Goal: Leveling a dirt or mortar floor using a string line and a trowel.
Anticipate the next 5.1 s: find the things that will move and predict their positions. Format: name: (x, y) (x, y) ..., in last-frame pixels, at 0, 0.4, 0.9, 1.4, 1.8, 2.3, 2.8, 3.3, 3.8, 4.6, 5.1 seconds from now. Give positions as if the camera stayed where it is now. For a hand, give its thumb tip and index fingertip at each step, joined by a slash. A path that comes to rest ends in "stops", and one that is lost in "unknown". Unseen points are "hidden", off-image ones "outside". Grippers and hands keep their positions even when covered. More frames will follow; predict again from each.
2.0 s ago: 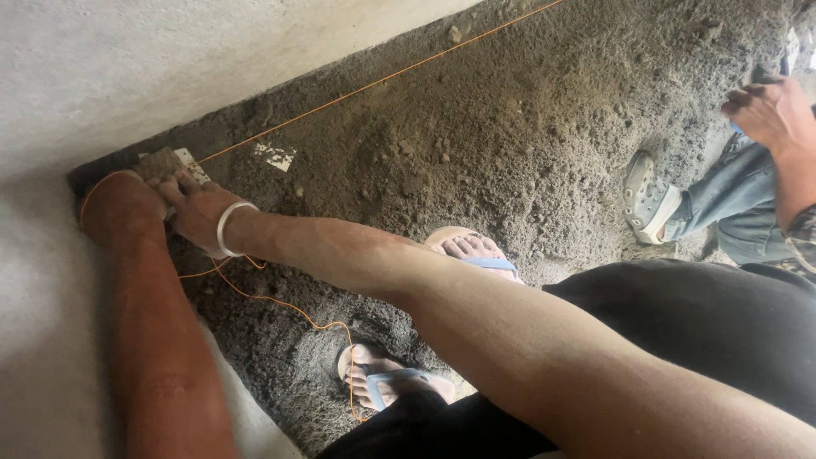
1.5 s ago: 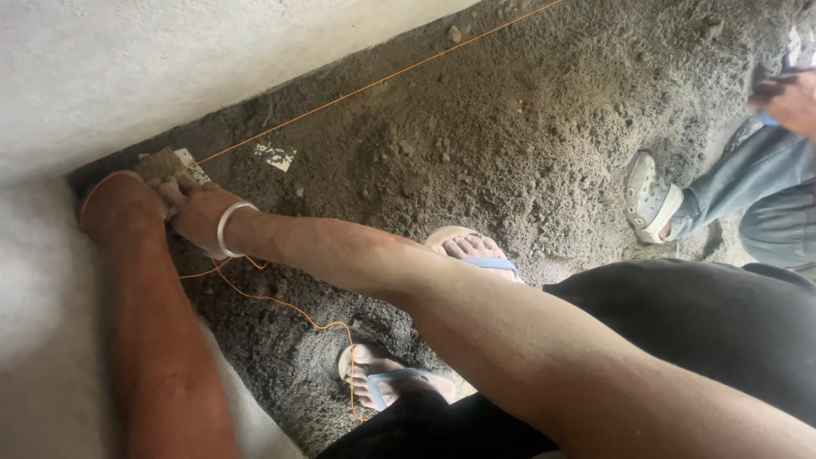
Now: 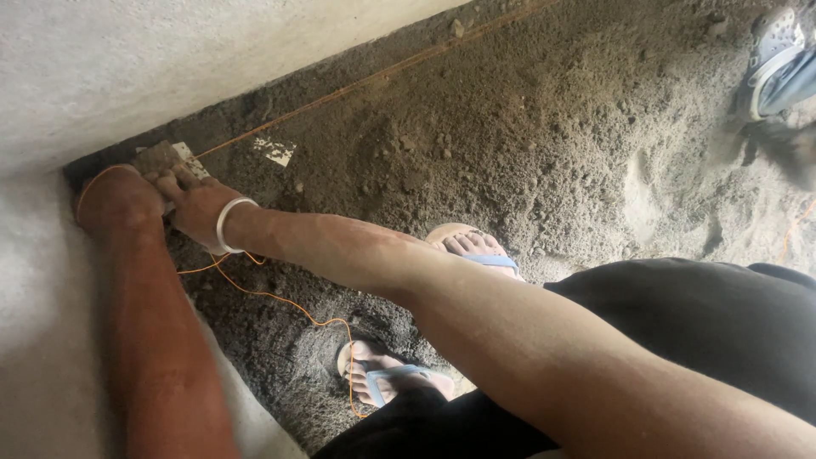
right hand: (211, 234)/(181, 215) (200, 229)/(191, 218) (196, 227)/(186, 217) (196, 229)/(189, 221) (187, 224)/(184, 216) (194, 226)/(185, 219) (199, 227)/(187, 217) (204, 228)/(201, 222) (195, 226)/(184, 217) (200, 227)/(200, 223) (200, 226)/(186, 218)

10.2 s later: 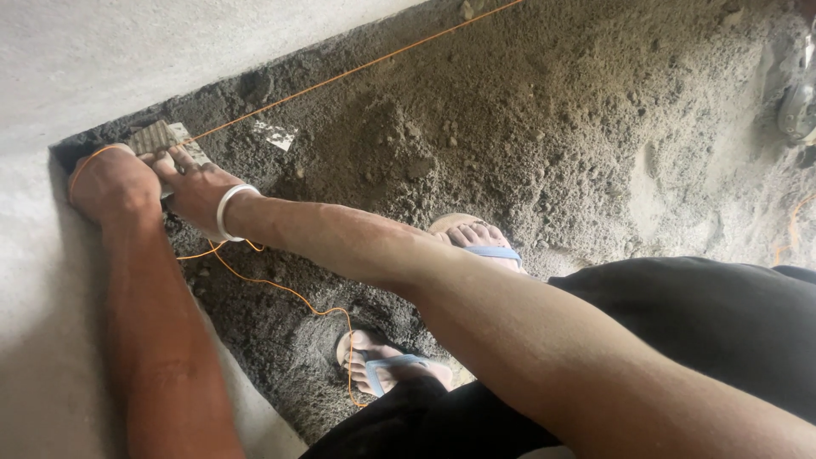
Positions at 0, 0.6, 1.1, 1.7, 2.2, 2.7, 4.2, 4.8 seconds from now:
right hand: (195, 210)/(181, 201) (196, 212)/(179, 203) (199, 210)/(178, 201) (205, 213)/(183, 204) (202, 211)/(183, 201) (212, 216)/(190, 194) stops

